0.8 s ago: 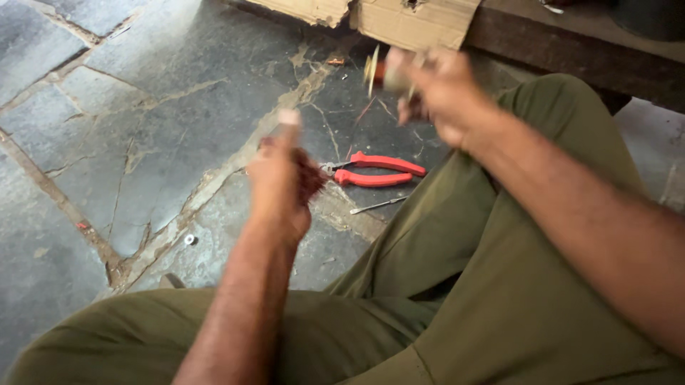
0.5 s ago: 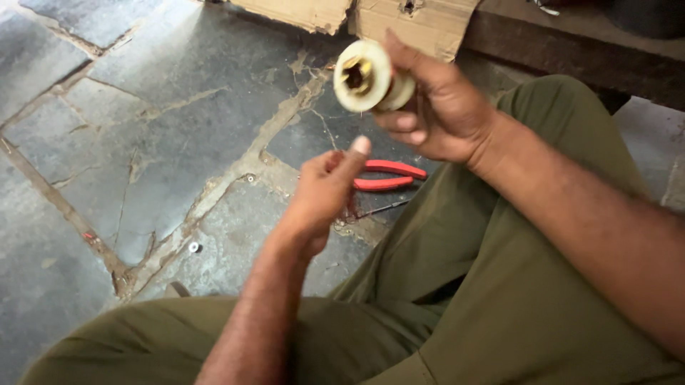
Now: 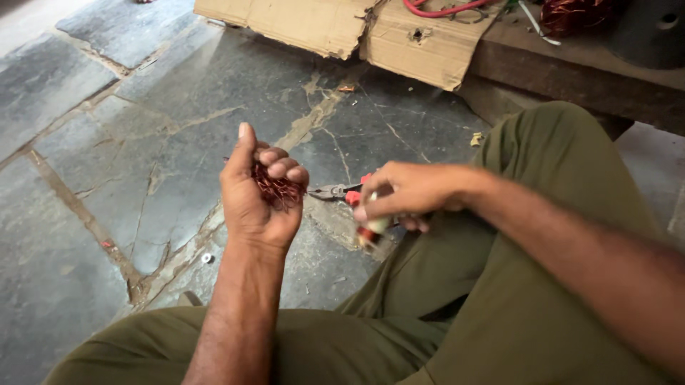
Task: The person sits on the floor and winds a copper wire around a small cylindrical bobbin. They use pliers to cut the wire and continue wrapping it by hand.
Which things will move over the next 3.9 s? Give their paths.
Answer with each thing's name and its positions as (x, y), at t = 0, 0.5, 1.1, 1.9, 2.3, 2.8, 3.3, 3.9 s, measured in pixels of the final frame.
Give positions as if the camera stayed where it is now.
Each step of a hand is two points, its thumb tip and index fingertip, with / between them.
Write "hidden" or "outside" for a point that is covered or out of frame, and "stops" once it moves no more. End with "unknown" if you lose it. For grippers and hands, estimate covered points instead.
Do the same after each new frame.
cream cylindrical bobbin: (374, 224) (388, 80) (374, 103) (380, 109) (371, 134) (365, 174) (375, 111) (391, 94)
bundle of copper wire: (275, 185) (339, 195) (310, 180) (313, 173) (303, 191) (289, 164) (318, 182) (340, 184)
left hand: (243, 120)/(255, 151) (357, 144)/(358, 166) (281, 119)/(291, 149) (281, 121)/(303, 147) (305, 135)/(298, 155) (272, 111)/(282, 140) (335, 134)/(330, 159) (356, 139)/(347, 161)
right hand: (364, 193)/(367, 198) (409, 57)/(378, 85) (387, 88)/(369, 115) (391, 92)/(378, 109) (369, 123)/(371, 129) (363, 138)/(361, 156) (389, 85)/(372, 106) (403, 73)/(385, 93)

